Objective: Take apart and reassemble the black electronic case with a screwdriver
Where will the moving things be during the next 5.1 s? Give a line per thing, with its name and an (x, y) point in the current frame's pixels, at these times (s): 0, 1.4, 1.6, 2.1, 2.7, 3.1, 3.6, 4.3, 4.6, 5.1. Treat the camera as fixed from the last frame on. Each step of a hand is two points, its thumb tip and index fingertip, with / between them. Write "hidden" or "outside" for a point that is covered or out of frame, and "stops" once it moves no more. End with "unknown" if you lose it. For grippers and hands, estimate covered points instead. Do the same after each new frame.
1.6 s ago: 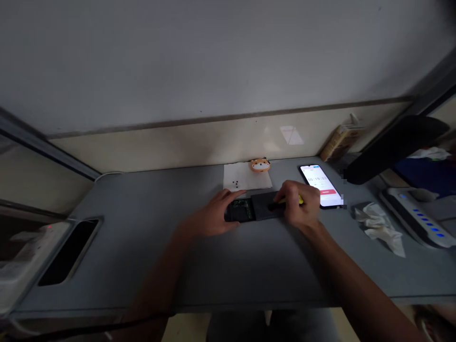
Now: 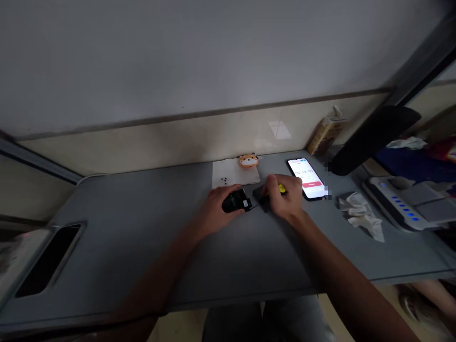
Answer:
black and yellow screwdriver: (268, 197) (287, 180) (259, 185) (233, 182) (231, 179) (230, 173) (235, 172) (232, 172) (233, 172) (236, 170)
left hand: (240, 209)/(240, 187) (231, 177)/(232, 182) (227, 199)/(224, 203) (220, 196)/(226, 201) stops
right hand: (267, 173)/(267, 199) (300, 157)/(282, 176) (263, 163)/(257, 183) (229, 163)/(232, 183) (226, 161)/(230, 176) (236, 154)/(228, 160) (243, 152)/(243, 162) (240, 154)/(234, 166) (241, 152)/(241, 161) (244, 149)/(240, 159)

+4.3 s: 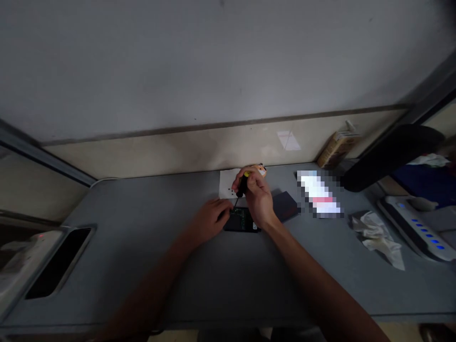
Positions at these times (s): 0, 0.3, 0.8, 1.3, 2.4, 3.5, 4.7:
right hand: (251, 170)/(244, 180) (253, 168)/(251, 175) (255, 164)/(250, 173) (255, 165)/(247, 174) (252, 167)/(247, 176) (249, 167)/(247, 177) (257, 160)/(246, 185)

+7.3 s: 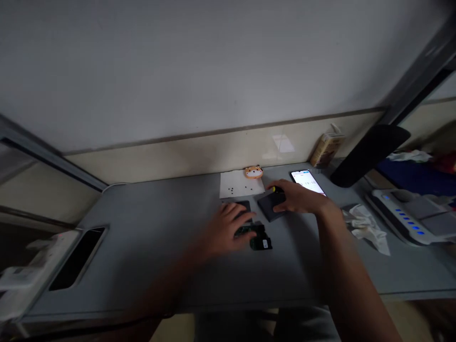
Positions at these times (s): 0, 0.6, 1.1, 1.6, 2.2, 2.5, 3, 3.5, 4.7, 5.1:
black and yellow screwdriver: (278, 190) (271, 190) (269, 191) (268, 191) (264, 192) (263, 194) (264, 194) (263, 194) (265, 192) (265, 187)
black case lid: (274, 205) (266, 203) (265, 204) (264, 204) (263, 205) (264, 204) (264, 204) (263, 205) (265, 203) (266, 202)
left hand: (254, 231)/(254, 216) (221, 205)/(224, 211) (221, 205)/(224, 211) (256, 244)/(258, 230) (248, 227)/(254, 223) (222, 202)/(228, 205) (219, 206)/(222, 212) (219, 206)/(221, 212) (220, 204)/(226, 206) (213, 199)/(214, 205)
right hand: (274, 210)/(265, 192) (262, 205)/(259, 195) (261, 205)/(257, 196) (260, 204)/(257, 196) (256, 200)/(251, 192) (256, 202)/(252, 196) (257, 202)/(252, 195) (257, 202)/(252, 196) (257, 202)/(252, 194) (255, 190)/(250, 188)

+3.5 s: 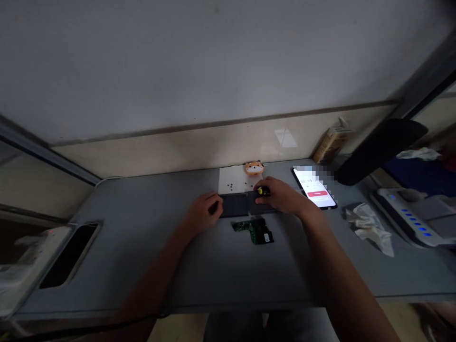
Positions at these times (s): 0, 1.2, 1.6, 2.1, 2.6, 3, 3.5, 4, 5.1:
black and yellow screwdriver: (264, 191) (267, 189) (267, 184) (276, 245) (273, 245) (264, 210) (253, 203) (251, 207) (251, 209)
green circuit board: (256, 230) (256, 230) (256, 230) (255, 228) (255, 229) (243, 195) (237, 201) stops
left hand: (218, 203)/(220, 209) (219, 201)/(225, 202) (211, 195)/(212, 201) (208, 199)/(211, 203) (210, 202)/(216, 200) (213, 205)/(217, 203) (214, 204)/(218, 201) stops
right hand: (257, 199)/(253, 192) (258, 199)/(253, 191) (256, 187)/(250, 184) (264, 240)/(255, 237) (262, 245)/(256, 228) (250, 210)/(247, 201) (245, 209)/(243, 202) (242, 213)/(239, 203) (248, 217)/(239, 205)

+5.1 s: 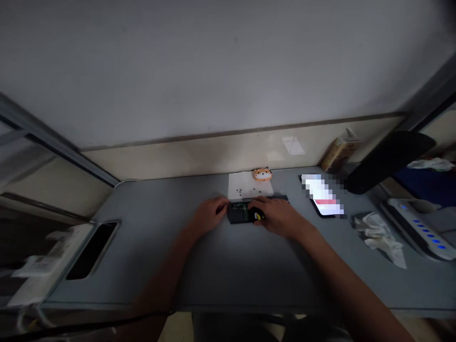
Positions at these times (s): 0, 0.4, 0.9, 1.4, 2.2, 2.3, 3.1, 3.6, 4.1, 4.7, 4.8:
black and yellow screwdriver: (259, 215) (267, 212) (278, 205) (301, 190) (278, 188) (276, 190) (274, 191) (271, 192) (270, 193) (266, 188) (262, 185)
tiny black screw: (260, 191) (260, 191) (260, 191) (260, 191) (254, 193) (250, 197) hidden hidden hidden hidden hidden
left hand: (224, 206)/(229, 206) (245, 216)/(246, 197) (250, 222)/(254, 201) (251, 222)/(255, 203) (250, 209)/(251, 195) (246, 203)/(247, 195) (252, 210)/(252, 201) (254, 223)/(254, 199) (253, 221)/(256, 200) (253, 222)/(252, 209) (253, 222)/(251, 210)
right hand: (256, 222)/(247, 210) (263, 222)/(248, 204) (274, 216)/(265, 201) (312, 172)/(289, 179) (276, 175)/(272, 188) (277, 176)/(271, 190) (270, 184)/(271, 189) (262, 187)/(266, 192) (260, 189)/(264, 193) (255, 180)/(263, 190) (250, 179)/(254, 182)

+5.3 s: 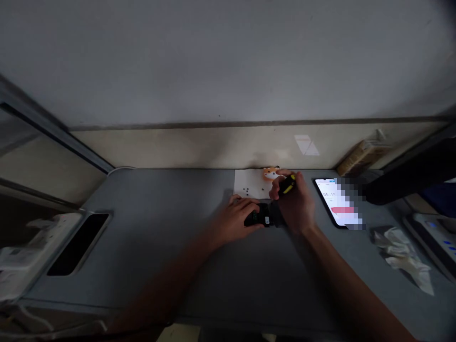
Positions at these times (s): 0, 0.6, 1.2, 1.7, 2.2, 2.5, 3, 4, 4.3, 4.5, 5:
black and yellow screwdriver: (283, 188) (282, 190) (284, 192) (283, 189) (287, 188) (294, 192) (295, 192) (289, 183) (291, 185) (287, 188) (279, 192)
tiny black screw: (263, 189) (263, 189) (263, 189) (263, 189) (263, 189) (263, 189) (263, 189) (264, 188) (255, 192) (249, 199) (245, 203)
left hand: (261, 224)/(259, 215) (261, 224)/(260, 216) (260, 223)/(261, 215) (261, 224)/(257, 217) (261, 224)/(260, 215) (261, 223)/(260, 215) (260, 224)/(262, 215) (243, 196)/(248, 196) (246, 199)/(249, 192) (248, 200)/(250, 197) (233, 193)/(241, 193)
right hand: (301, 168)/(280, 179) (293, 172)/(283, 184) (294, 173)/(286, 184) (298, 168)/(281, 179) (302, 167)/(282, 174) (285, 175)/(295, 187) (289, 175)/(291, 188) (289, 173)/(285, 180) (298, 172)/(290, 182) (296, 173)/(287, 183) (282, 178)/(277, 186)

